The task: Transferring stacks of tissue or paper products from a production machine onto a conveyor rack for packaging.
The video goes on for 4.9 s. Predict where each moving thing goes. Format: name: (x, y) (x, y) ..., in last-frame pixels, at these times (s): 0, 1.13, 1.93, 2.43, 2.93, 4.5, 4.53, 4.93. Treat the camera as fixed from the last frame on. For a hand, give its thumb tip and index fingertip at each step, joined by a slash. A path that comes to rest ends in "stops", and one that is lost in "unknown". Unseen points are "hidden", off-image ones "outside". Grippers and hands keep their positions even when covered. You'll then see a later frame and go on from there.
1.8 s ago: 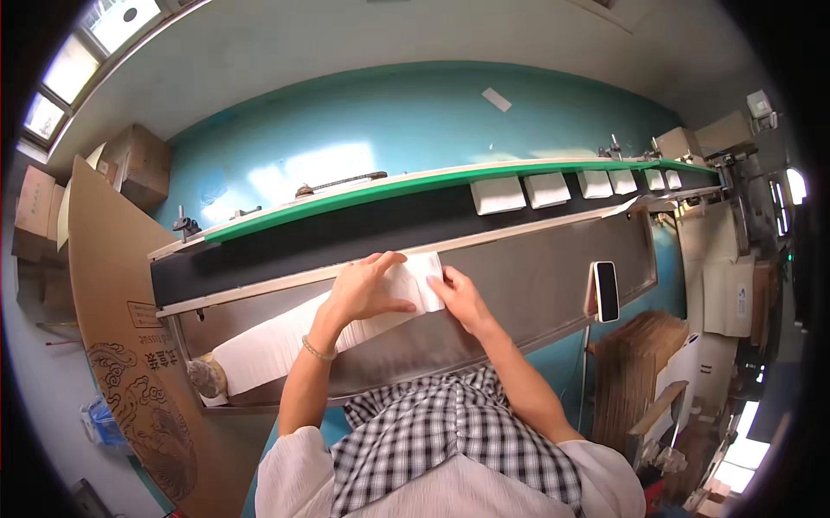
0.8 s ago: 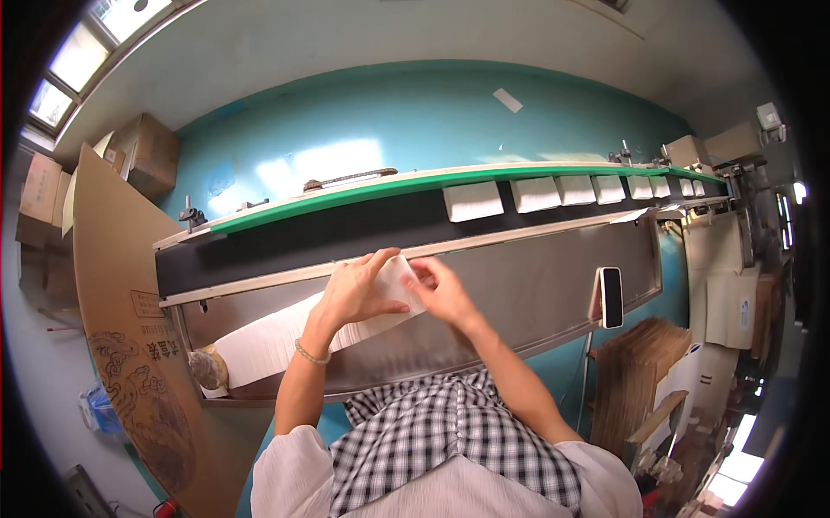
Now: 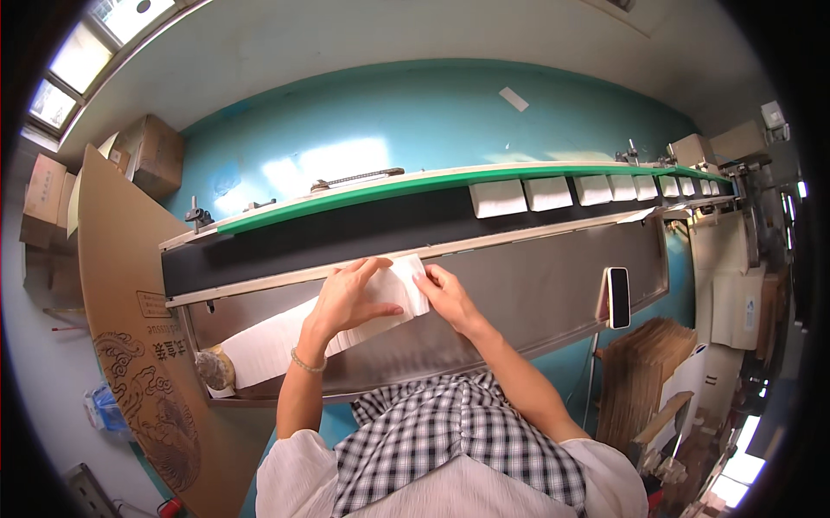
long row of folded white tissues: (311, 330) (278, 328) (258, 320) (247, 321) (248, 320) (211, 322) (209, 321) (207, 328)
small white tissue stack: (414, 284) (480, 202) (480, 202) hidden hidden hidden hidden hidden
small white tissue stack: hidden hidden (321, 297) (358, 226) (358, 226) hidden hidden hidden
small white tissue stack: hidden hidden hidden hidden hidden (177, 307) (177, 306) (168, 273)
left hand: (398, 311)/(386, 264) (350, 311)/(338, 271) (316, 318)/(311, 276) (302, 314)/(295, 282) (293, 318)/(287, 278) (235, 320)/(231, 286) stops
right hand: (410, 280)/(410, 274) (375, 266)/(376, 264) (318, 296)/(326, 287) (341, 259)/(343, 259) (306, 297)/(312, 298) (249, 299)/(256, 297) (252, 300)/(258, 297) (237, 300)/(246, 294)

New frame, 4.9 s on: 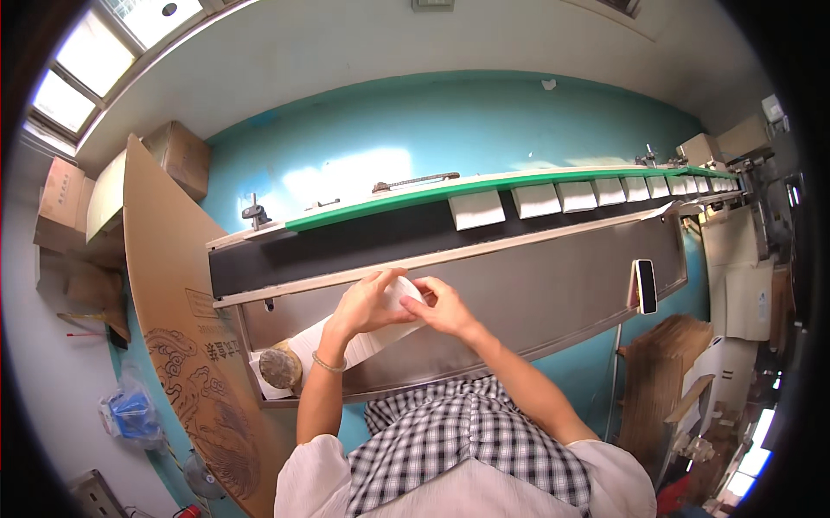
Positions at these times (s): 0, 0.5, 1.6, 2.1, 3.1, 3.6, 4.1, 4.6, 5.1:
long row of folded white tissues: (357, 330) (353, 333) (326, 339) (322, 342) stops
small white tissue stack: hidden hidden (368, 258) (340, 308) (332, 264) (557, 206) stops
small white tissue stack: hidden hidden hidden hidden hidden hidden (279, 329) (360, 254) (384, 238)
left hand: (413, 317)/(403, 271) (405, 323)/(394, 281) (366, 332)/(354, 291) (359, 338)/(347, 296) (355, 344)/(341, 304) (355, 341)/(340, 303) (348, 349)/(332, 295) (347, 348)/(332, 306) (340, 348)/(325, 307)
right hand: (412, 286)/(415, 279) (433, 259)/(434, 256) (403, 272)/(400, 270) (388, 299)/(387, 297) (382, 281)/(393, 276) (404, 273)/(417, 252) (355, 312)/(357, 311) (405, 264)/(405, 263) (355, 320)/(359, 317)

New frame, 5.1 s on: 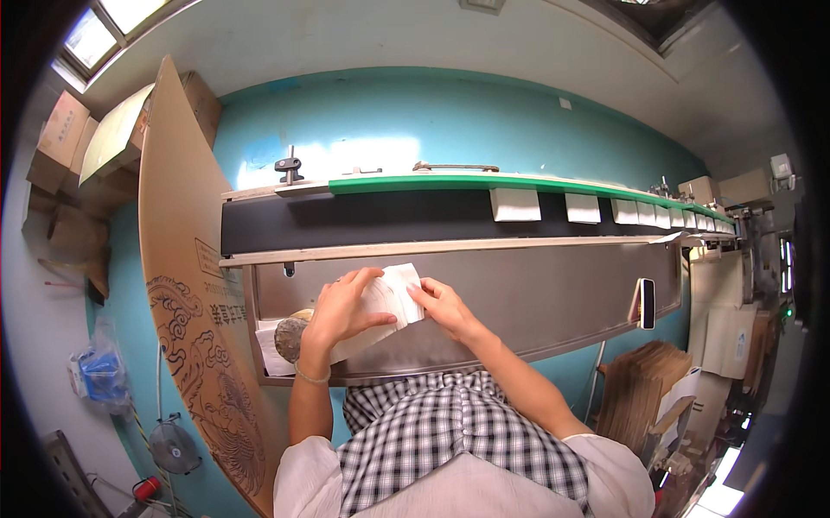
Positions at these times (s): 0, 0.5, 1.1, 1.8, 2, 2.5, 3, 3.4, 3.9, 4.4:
long row of folded white tissues: (366, 315) (360, 320) (372, 320) (410, 287) (393, 284) (396, 282) (395, 280) (390, 283) (404, 280) (405, 280)
small white tissue stack: (407, 293) (599, 203) stops
small white tissue stack: hidden hidden hidden hidden (439, 281) (552, 195) stops
small white tissue stack: hidden hidden hidden hidden hidden (428, 276) (569, 198) stops
small white tissue stack: hidden hidden hidden hidden hidden hidden hidden (429, 269) (527, 192) (527, 192)
left hand: (394, 320)/(379, 273) (379, 346)/(362, 318) (384, 356)/(341, 337) (419, 301)/(375, 261) (418, 301)/(370, 260) (419, 298)/(377, 257) (412, 300)/(372, 254) (415, 303)/(367, 256) (413, 301)/(369, 265) (417, 299)/(373, 265)
right hand: (407, 292)/(406, 290) (387, 294)/(390, 282) (410, 293)/(405, 290) (432, 273)/(433, 269) (424, 278)/(419, 278) (422, 271)/(420, 266) (451, 248)/(447, 251) (416, 283)/(408, 284) (416, 277)/(417, 272) (435, 263)/(434, 259)

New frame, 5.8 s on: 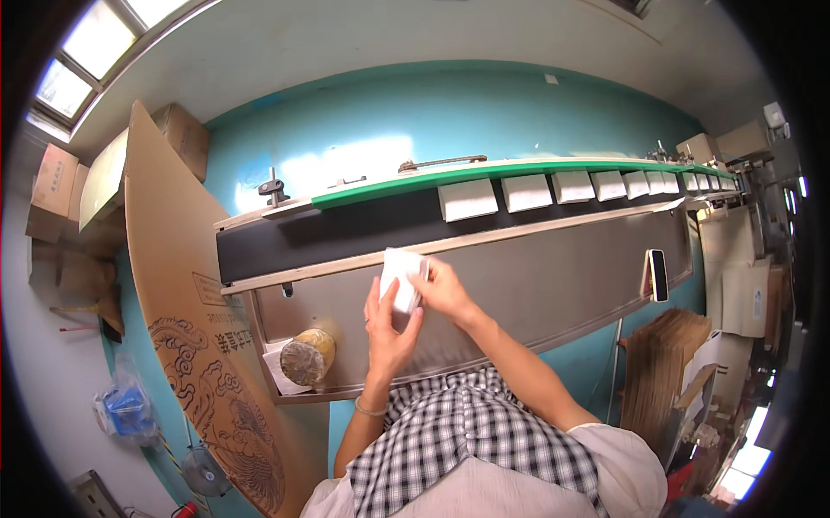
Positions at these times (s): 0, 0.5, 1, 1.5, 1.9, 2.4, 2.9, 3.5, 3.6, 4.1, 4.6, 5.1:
long row of folded white tissues: (402, 278) (468, 209) (468, 209) (468, 209) hidden hidden hidden hidden hidden hidden hidden hidden
left hand: (419, 312)/(396, 281) (407, 317)/(395, 296) (436, 365)/(420, 348) (495, 408)/(475, 394) outside outside outside outside outside outside outside outside
right hand: (407, 271)/(409, 271) (423, 312)/(420, 306) (425, 336)/(424, 334) (478, 281)/(477, 278) (449, 365)/(445, 363) outside outside outside outside outside outside outside

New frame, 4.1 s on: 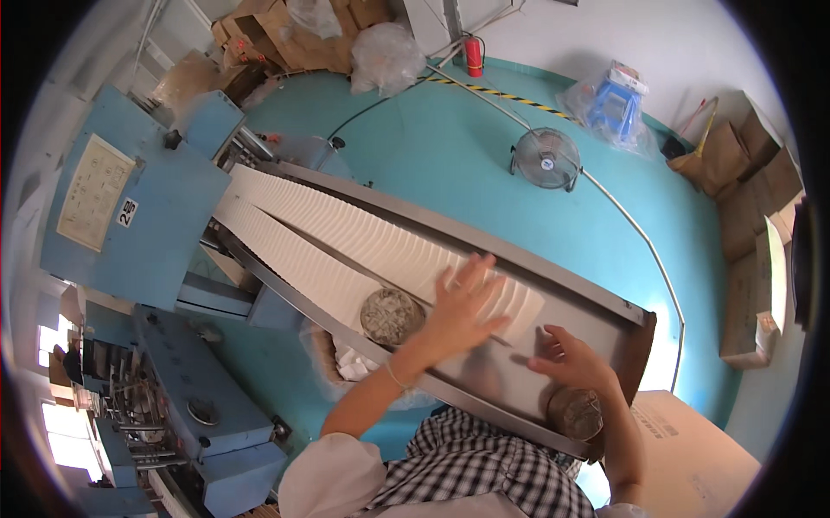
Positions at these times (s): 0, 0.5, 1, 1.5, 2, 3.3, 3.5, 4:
long row of folded white tissues: (415, 262) (415, 266) (419, 270) (448, 281) (495, 290) (450, 288) (453, 286) (518, 306)
brown cylindrical weight: (575, 412) (575, 412) (575, 412) (575, 412) (575, 412) (355, 250) (332, 231) (332, 231)
left hand: (497, 309)/(495, 274) (317, 209)/(303, 204) (320, 208)/(307, 206) (377, 219)/(348, 203) (406, 249)/(379, 220) (443, 279)/(415, 234) (446, 276)/(419, 237) (428, 268)/(407, 219)
right hand: (534, 366)/(549, 342) (501, 318)/(520, 303) (500, 318)/(524, 305) (534, 332)/(573, 311) (585, 340)/(614, 325) (375, 249)/(369, 236) (340, 227)/(327, 194) (659, 295)/(685, 284)

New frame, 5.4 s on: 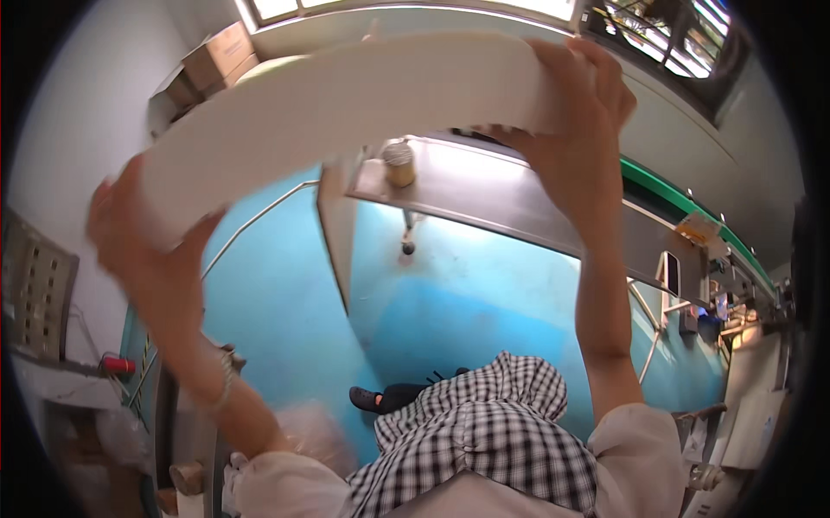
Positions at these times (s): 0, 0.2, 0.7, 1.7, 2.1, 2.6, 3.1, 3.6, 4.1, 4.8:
long row of folded white tissues: (344, 101) (535, 153) (529, 215) (515, 191) (517, 181) (513, 185) (519, 179) (526, 173) (518, 182) (523, 180)
small white tissue stack: hidden hidden hidden (597, 218) (605, 192) (627, 189) (627, 189) (657, 225) (628, 182) (618, 190)
small white tissue stack: hidden hidden hidden hidden hidden (624, 125) (653, 112) stops
left hand: (178, 234)/(111, 188) (458, 170)/(440, 118) (483, 196)/(461, 165) (569, 196)/(571, 174) (582, 200)/(581, 193) (581, 206)/(583, 185) (580, 206)/(579, 193) (578, 203)/(576, 190) (580, 200)/(579, 191) (579, 197)/(587, 188)
right hand: (465, 128)/(493, 47) (599, 199)/(625, 163) (587, 232)/(603, 216) (597, 216)/(592, 223) (603, 202)/(598, 206) (588, 203)/(581, 208) (617, 201)/(619, 206) (660, 229)/(663, 232) (632, 204)/(640, 195) (622, 199)/(630, 194)

